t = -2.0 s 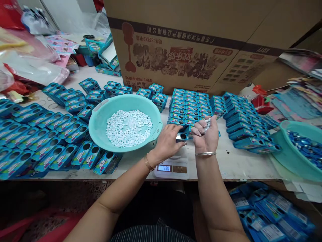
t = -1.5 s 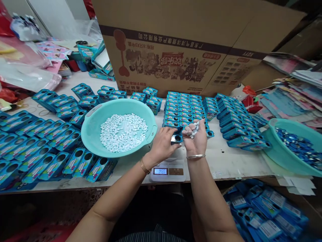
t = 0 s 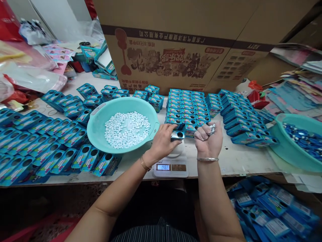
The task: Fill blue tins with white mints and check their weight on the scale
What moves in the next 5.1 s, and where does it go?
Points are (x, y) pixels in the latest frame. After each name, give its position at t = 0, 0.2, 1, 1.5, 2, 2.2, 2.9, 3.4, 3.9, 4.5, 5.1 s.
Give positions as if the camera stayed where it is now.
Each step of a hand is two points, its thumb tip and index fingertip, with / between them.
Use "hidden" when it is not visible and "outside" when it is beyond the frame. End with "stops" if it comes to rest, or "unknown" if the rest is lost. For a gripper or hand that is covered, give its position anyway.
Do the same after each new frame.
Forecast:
handful of white mints: (212, 128) (213, 131) (193, 126) (194, 123) (223, 134) (233, 149) (196, 126) (207, 128) (200, 133) (196, 127) (194, 127)
right hand: (219, 117)/(212, 127) (221, 119)/(214, 128) (210, 111)/(198, 119) (209, 111)/(196, 119) (231, 123)/(225, 130) (240, 138)/(234, 146) (208, 115)/(199, 122) (216, 118)/(209, 125) (206, 118)/(199, 128) (190, 122)/(187, 129) (188, 120)/(185, 128)

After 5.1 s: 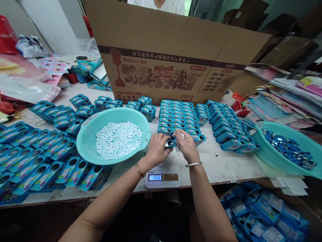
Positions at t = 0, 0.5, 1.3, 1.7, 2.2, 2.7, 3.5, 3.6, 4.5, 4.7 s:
blue mint tin: (169, 143) (217, 124) (205, 121) stops
blue mint tin: (93, 177) hidden hidden (90, 180) (104, 198) (167, 148) (162, 146) (162, 146) (169, 146) (169, 146)
handful of white mints: (182, 136) (243, 169) (228, 171) (174, 155) (178, 150) (211, 160) (194, 144) (189, 141) (179, 136) (176, 138)
left hand: (171, 149)/(171, 140) (219, 129)/(218, 122) (181, 139)/(184, 113) (100, 183)/(80, 169) (103, 198)/(109, 187) (163, 151)/(167, 139) (160, 155)/(156, 136) (169, 156)/(167, 135) (172, 150)/(173, 143) (174, 150)/(171, 143)
right hand: (176, 129)/(174, 137) (249, 162)/(236, 164) (231, 159)/(224, 168) (174, 145)/(172, 153) (177, 138)/(176, 145) (215, 152)/(209, 157) (198, 129)/(194, 139) (196, 125)/(191, 136) (185, 124)/(180, 134) (182, 127)/(179, 138)

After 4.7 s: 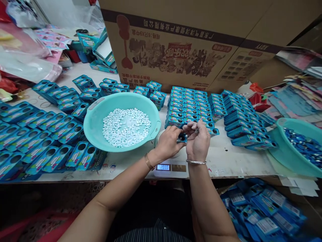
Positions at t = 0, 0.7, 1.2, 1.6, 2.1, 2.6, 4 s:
blue mint tin: (180, 137) (172, 141) (172, 141) (172, 141) (172, 141) (176, 140) (178, 137)
handful of white mints: hidden hidden hidden hidden (129, 111) (197, 131) (197, 128)
left hand: (184, 143)/(182, 135) (161, 157)/(159, 143) (136, 171)/(136, 163) (132, 171)/(132, 164) (138, 170)/(138, 162) (168, 138)/(170, 135) (181, 141)/(183, 132)
right hand: (201, 118)/(195, 130) (226, 123)/(219, 136) (123, 132)/(130, 130) (124, 142)/(124, 141) (130, 99)/(130, 106) (210, 115)/(201, 123) (206, 113)/(199, 121)

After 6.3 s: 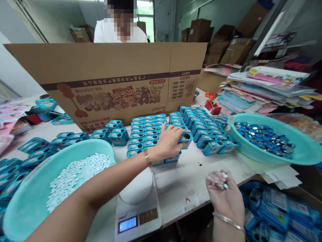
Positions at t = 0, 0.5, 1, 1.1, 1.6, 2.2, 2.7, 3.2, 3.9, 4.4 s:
blue mint tin: hidden hidden hidden hidden outside (92, 222) (133, 173) (132, 175) (132, 175) (136, 169)
blue mint tin: outside outside outside outside outside outside (121, 195) outside (84, 235) (84, 235)
handful of white mints: (224, 180) (189, 178) (155, 176) (146, 183) (155, 184) (164, 188) (191, 189) (161, 164) (140, 159) (135, 161)
left hand: (186, 143)/(187, 135) (193, 152)/(191, 132) outside outside outside outside/(81, 238) (127, 203)/(126, 188) outside/(81, 228) (100, 225)/(88, 201) (140, 172)/(138, 164)

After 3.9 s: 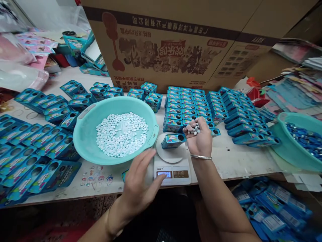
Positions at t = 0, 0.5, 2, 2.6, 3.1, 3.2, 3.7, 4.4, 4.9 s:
blue mint tin: (173, 141) (179, 137) (178, 138) (178, 139) (175, 143) (175, 143) (177, 142) (178, 142) (211, 131)
left hand: (160, 171)/(157, 151) (181, 140)/(180, 133) (178, 145)/(177, 129) (180, 145)/(179, 132) (160, 145)/(159, 126) (160, 146)/(160, 128) (168, 146)/(170, 140) (176, 143)/(180, 128) (210, 135)/(216, 126)
right hand: (202, 111)/(198, 124) (198, 113)/(194, 121) (203, 114)/(200, 123) (205, 117)/(205, 124) (231, 153)/(237, 158) (233, 157)/(239, 162) (234, 158)/(232, 163) (237, 161)/(235, 165) (249, 166)/(245, 170)

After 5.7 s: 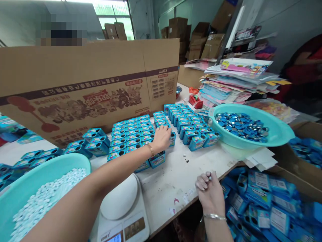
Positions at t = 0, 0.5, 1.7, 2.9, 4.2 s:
blue mint tin: outside outside (105, 201) (114, 187) hidden
handful of white mints: hidden hidden (164, 193) (119, 176) hidden
left hand: (171, 140)/(172, 132) (99, 214)/(102, 187) (94, 215)/(100, 192) (119, 195)/(111, 173) outside
right hand: (210, 169)/(208, 177) (174, 170)/(175, 171) (163, 183)/(168, 189) (120, 163)/(123, 166) outside/(40, 240)

